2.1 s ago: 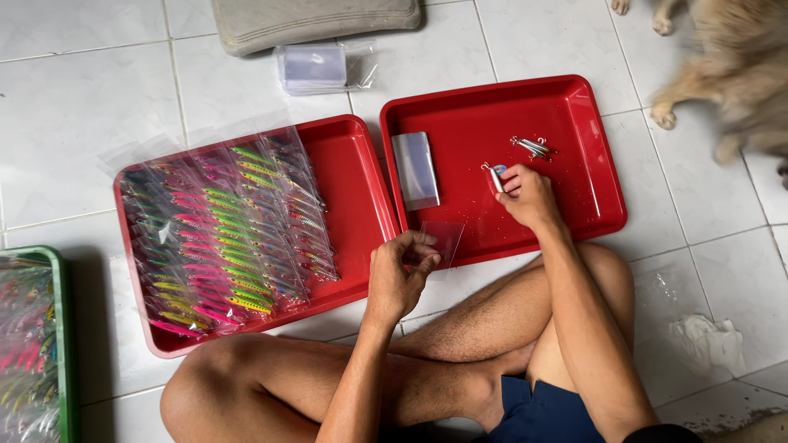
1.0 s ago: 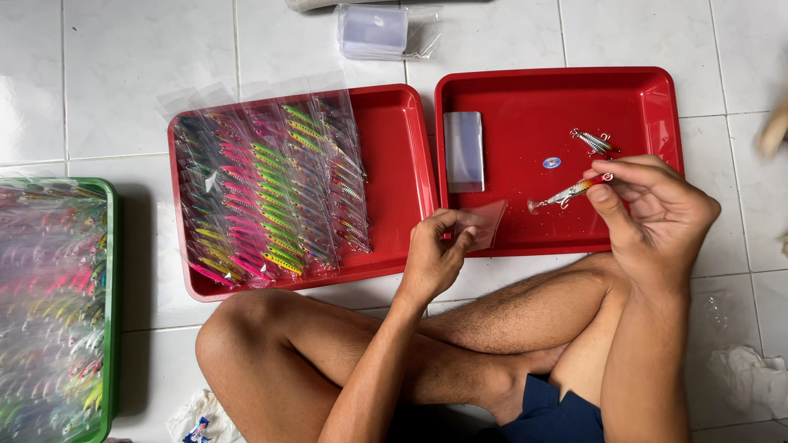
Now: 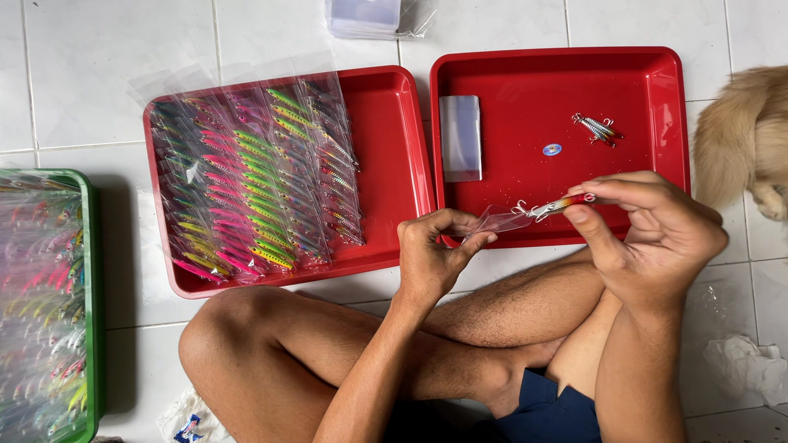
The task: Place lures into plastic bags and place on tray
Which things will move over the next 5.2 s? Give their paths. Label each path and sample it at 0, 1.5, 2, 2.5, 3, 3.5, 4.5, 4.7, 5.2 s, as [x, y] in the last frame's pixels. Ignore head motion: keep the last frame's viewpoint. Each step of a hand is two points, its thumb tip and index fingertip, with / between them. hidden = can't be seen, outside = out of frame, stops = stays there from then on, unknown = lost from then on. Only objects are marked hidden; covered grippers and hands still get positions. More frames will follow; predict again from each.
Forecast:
silver fishing lure with red head: [558, 206] [515, 217] [498, 233] [487, 252] [469, 233] [458, 218] [346, 236] [344, 238] [349, 243]
small clear plastic bag: [500, 221] [500, 231] [494, 232] [489, 244] [474, 224] [465, 208] [349, 217] [347, 217] [348, 227]
left hand: [497, 237]/[478, 228] [504, 237]/[496, 233] [497, 232]/[482, 222] [495, 234]/[486, 198] [485, 225]/[474, 209] [455, 200]/[451, 192] [479, 226]/[466, 204] [472, 221]/[460, 199] [407, 190]/[395, 180]
right hand: [570, 198]/[594, 184] [515, 208]/[523, 186] [503, 217]/[496, 202] [487, 230]/[482, 223] [480, 207]/[491, 159] [472, 225]/[475, 201] [358, 247]/[356, 236] [356, 249]/[355, 236] [422, 188]/[419, 180]

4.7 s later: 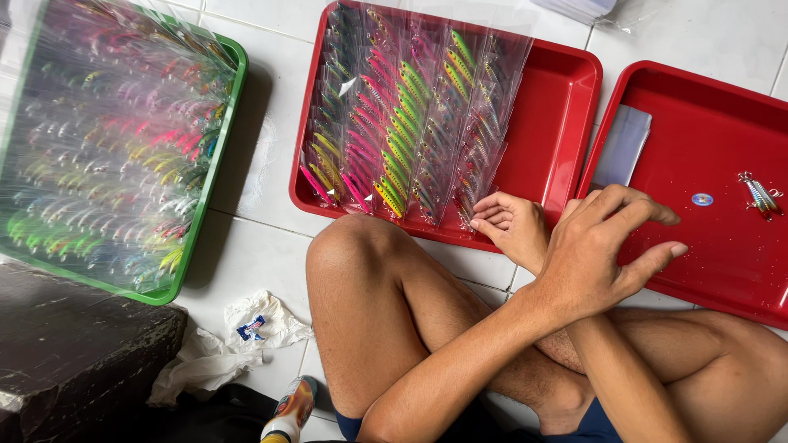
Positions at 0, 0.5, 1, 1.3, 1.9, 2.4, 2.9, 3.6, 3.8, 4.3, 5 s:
silver fishing lure with red head: [758, 199] [758, 199] [758, 199] [758, 199] [735, 203] [743, 222] [741, 210] [718, 203] [727, 201] [733, 196] [714, 191]
small clear plastic bag: hidden hidden [612, 175] [606, 208] [620, 234] [627, 235] stops
left hand: [682, 247]/[671, 219] [624, 190]/[617, 175] [622, 192]/[606, 187] [632, 222]/[608, 179] [628, 238]/[613, 215] [636, 244]/[626, 222] [633, 245]/[629, 225] [634, 249]/[632, 231] [632, 250]/[631, 232] [632, 254]/[635, 236] [631, 255]/[635, 239]
right hand: [470, 225]/[474, 211] [560, 189]/[561, 181] [633, 187]/[638, 184] [627, 226]/[611, 221] [738, 218]/[749, 208] [759, 233]/[765, 224] [768, 216]/[769, 209] [738, 208]/[742, 200] [748, 209]/[754, 200] [757, 206]/[764, 199] [739, 202]/[747, 194]

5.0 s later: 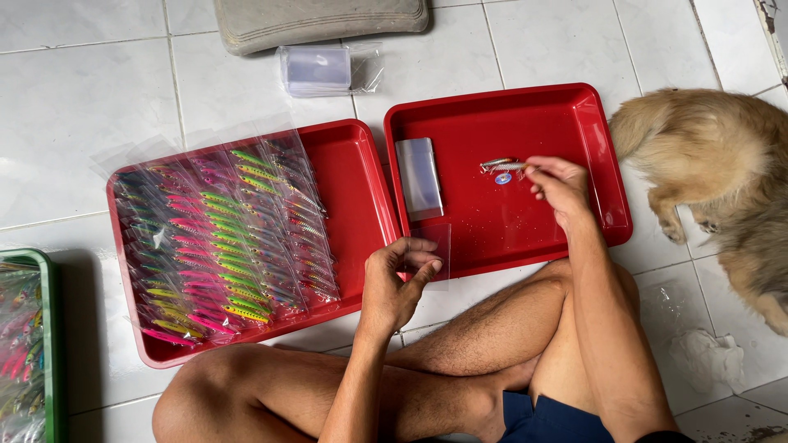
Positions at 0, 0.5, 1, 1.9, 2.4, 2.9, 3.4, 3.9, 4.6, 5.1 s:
silver fishing lure with red head: [510, 166] [530, 151] [531, 180] [531, 264] [498, 274] [498, 259] [482, 268] [481, 268] [481, 270] [473, 270]
small clear plastic bag: [430, 251] [431, 252] [430, 254] [450, 290] [445, 279] stops
left hand: [438, 264]/[435, 249] [439, 265]/[436, 249] [425, 257]/[436, 248] [444, 295]/[438, 290] [446, 290]/[431, 280] stops
right hand: [526, 168]/[529, 159] [542, 157]/[547, 149] [538, 163]/[549, 155] [541, 257]/[581, 246] [507, 263]/[537, 254] [505, 255]/[535, 244] [489, 264]/[515, 255] [487, 264]/[518, 251] [487, 268]/[516, 257] [479, 263]/[505, 255]

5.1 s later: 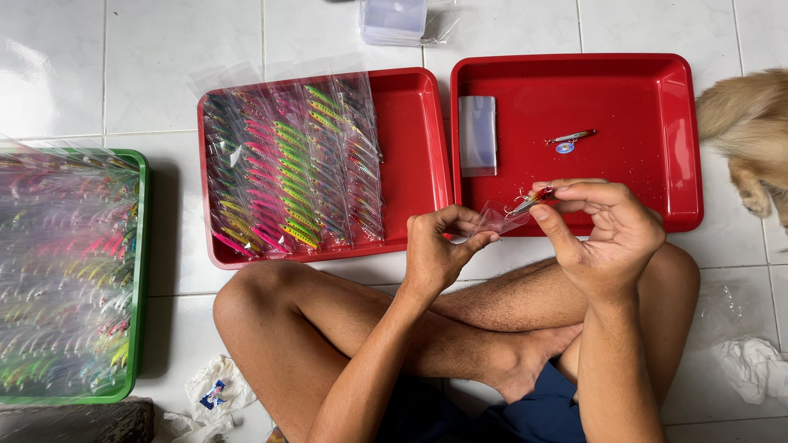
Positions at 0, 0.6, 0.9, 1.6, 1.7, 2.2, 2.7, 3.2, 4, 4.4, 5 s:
silver fishing lure with red head: [529, 203] [521, 209] [511, 212] [496, 230] [491, 237] [476, 247] [456, 220] [448, 219] [453, 219] [453, 225] [447, 217]
small clear plastic bag: [495, 221] [498, 222] [501, 224] [496, 233] [492, 237] [480, 242] [458, 206] [444, 205] [459, 203] [460, 207] [447, 202]
left hand: [500, 236]/[485, 226] [504, 244]/[489, 231] [504, 241]/[498, 226] [504, 242]/[494, 209] [502, 242]/[493, 210] [495, 238]/[491, 216] [458, 199]/[449, 197] [449, 200]/[438, 195] [444, 193]/[436, 191] [446, 196]/[440, 195] [439, 188]/[431, 190]
right hand: [535, 202]/[564, 195] [524, 212]/[540, 193] [519, 211]/[522, 186] [497, 203]/[491, 206] [490, 209]/[487, 214] [481, 231]/[476, 222] [468, 243]/[465, 200] [463, 243]/[458, 203] [464, 213]/[462, 205] [456, 218]/[459, 211] [462, 229]/[459, 203]

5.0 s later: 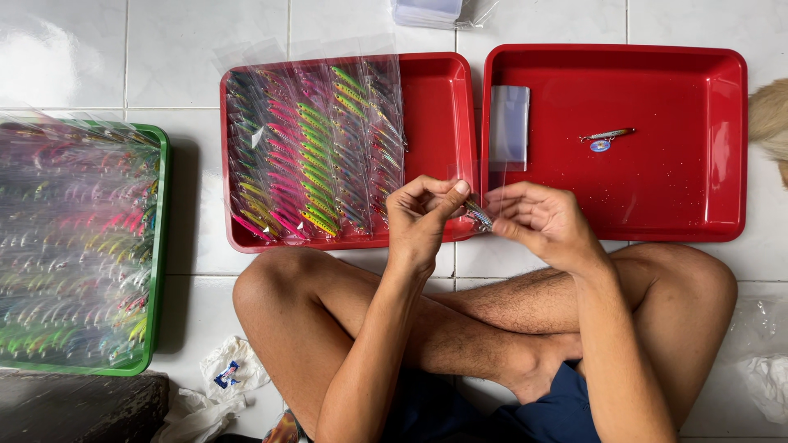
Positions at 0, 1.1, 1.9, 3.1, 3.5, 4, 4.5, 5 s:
silver fishing lure with red head: [475, 213] [468, 222] [375, 227] [387, 213] [383, 217] hidden hidden hidden
small clear plastic bag: [477, 197] [480, 206] [386, 205] [393, 187] [391, 187] [392, 183] [389, 189] [389, 193]
left hand: [470, 182]/[461, 184] [481, 198]/[470, 193] [520, 234]/[513, 216] [504, 223]/[495, 198] [343, 165]/[343, 151] [374, 186]/[386, 152] [335, 148]/[330, 128] [360, 172]/[370, 140]
right hand: [491, 226]/[489, 199] [477, 222]/[480, 196] [385, 228]/[382, 220] [394, 229]/[399, 206] [380, 214]/[409, 163] [389, 226]/[402, 164] stops

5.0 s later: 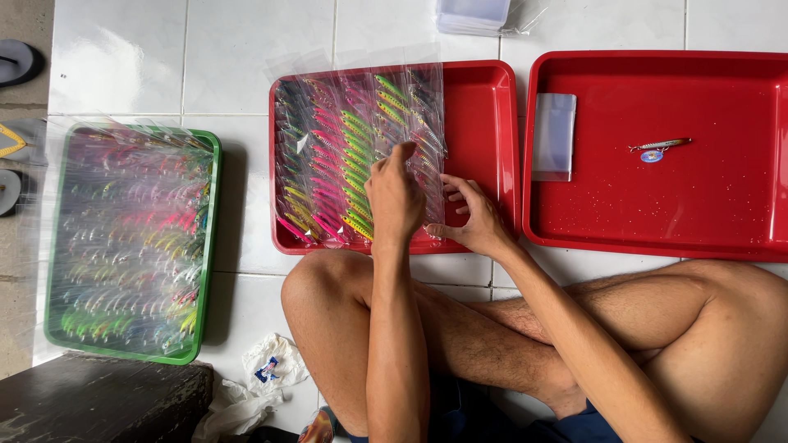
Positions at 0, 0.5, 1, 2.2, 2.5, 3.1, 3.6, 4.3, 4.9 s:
silver fishing lure with red head: [664, 144] [664, 144] [664, 144] [664, 144] [664, 144] [664, 144] [661, 145] [687, 133] [648, 197]
small clear plastic bag: hidden hidden hidden hidden [554, 142] [550, 180] [525, 195] [535, 203] [558, 224]
left hand: [403, 179]/[414, 148] [407, 193]/[425, 162] [407, 189]/[429, 167] [403, 169]/[414, 147] [416, 161]/[418, 150] [540, 208]/[530, 194] [539, 206]/[520, 188] [537, 203]/[541, 197] [556, 224]/[556, 220]
right hand: [425, 230]/[442, 176] [426, 234]/[441, 177] [432, 219]/[446, 178] [464, 202]/[475, 166] [561, 164]/[582, 153] [572, 172]/[571, 164] [683, 139]/[681, 120] [695, 134]/[694, 123] [651, 198]/[655, 176]

